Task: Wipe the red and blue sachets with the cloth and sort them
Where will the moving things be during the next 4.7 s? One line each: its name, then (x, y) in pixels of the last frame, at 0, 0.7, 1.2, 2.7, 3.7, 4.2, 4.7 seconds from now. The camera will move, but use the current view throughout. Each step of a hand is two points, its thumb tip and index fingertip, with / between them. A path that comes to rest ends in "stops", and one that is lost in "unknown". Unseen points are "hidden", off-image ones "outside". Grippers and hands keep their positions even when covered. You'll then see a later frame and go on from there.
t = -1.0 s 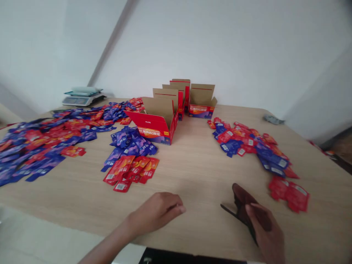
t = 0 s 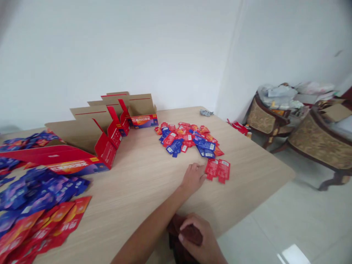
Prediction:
dark brown cloth: (184, 235) (185, 232) (186, 238) (121, 230) (121, 251) (153, 182) (178, 211)
red sachet: (212, 169) (205, 171) (144, 216) (135, 255) (138, 226) (136, 242) (140, 242)
left hand: (207, 177)/(206, 169) (205, 172)/(204, 173) (133, 230)/(139, 225) outside outside outside outside
right hand: (181, 237)/(181, 232) (183, 236)/(183, 231) (189, 235)/(191, 232) (126, 239)/(121, 234) (126, 257)/(120, 257) (152, 186)/(153, 182) (176, 211)/(183, 203)

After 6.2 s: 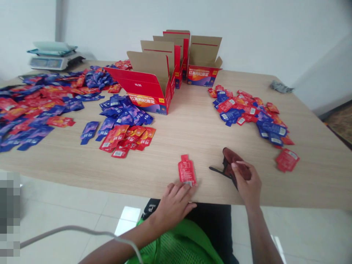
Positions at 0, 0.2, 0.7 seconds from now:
dark brown cloth: (233, 164) (220, 159) (178, 161)
red sachet: (186, 171) (186, 173) (186, 179)
left hand: (196, 206)/(197, 186) (191, 205)/(193, 190) (183, 202)/(190, 195)
right hand: (235, 165)/(239, 163) (218, 164)/(221, 160) (183, 165)/(179, 163)

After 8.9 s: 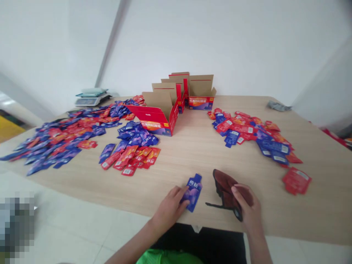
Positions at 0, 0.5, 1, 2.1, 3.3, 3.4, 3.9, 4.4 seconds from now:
dark brown cloth: (229, 191) (227, 185) (185, 181) (193, 164) (188, 173) (192, 164) (226, 177) (234, 188)
blue sachet: (192, 193) (190, 194) (187, 199) (188, 193) (187, 192) (187, 190) (191, 192) (195, 177)
left hand: (186, 202)/(190, 188) (191, 230)/(195, 215) (190, 227)/(195, 219) (191, 225)/(194, 218) (190, 223)/(195, 216) (191, 224)/(195, 216) (196, 187)/(191, 175) (198, 182)/(201, 179)
right hand: (232, 189)/(234, 187) (229, 182)/(232, 180) (188, 187)/(187, 185) (194, 173)/(193, 168) (191, 177)/(189, 175) (196, 168)/(194, 165) (225, 177)/(231, 175) (233, 187)/(240, 187)

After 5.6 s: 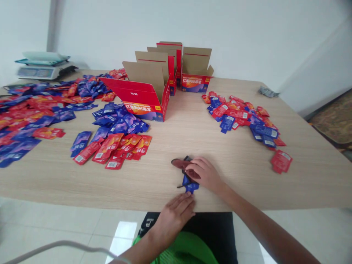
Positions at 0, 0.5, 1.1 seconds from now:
dark brown cloth: (185, 168) (184, 176) (213, 150)
blue sachet: (190, 183) (190, 168) (191, 177)
left hand: (194, 214)/(197, 205) (194, 213)/(197, 204) (198, 222)/(197, 195)
right hand: (188, 173)/(186, 171) (190, 179)/(187, 176) (213, 152)/(215, 148)

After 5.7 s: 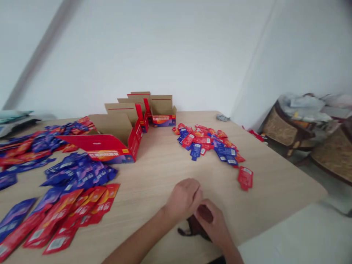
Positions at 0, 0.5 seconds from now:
left hand: (199, 189)/(199, 195) (203, 155)/(196, 150)

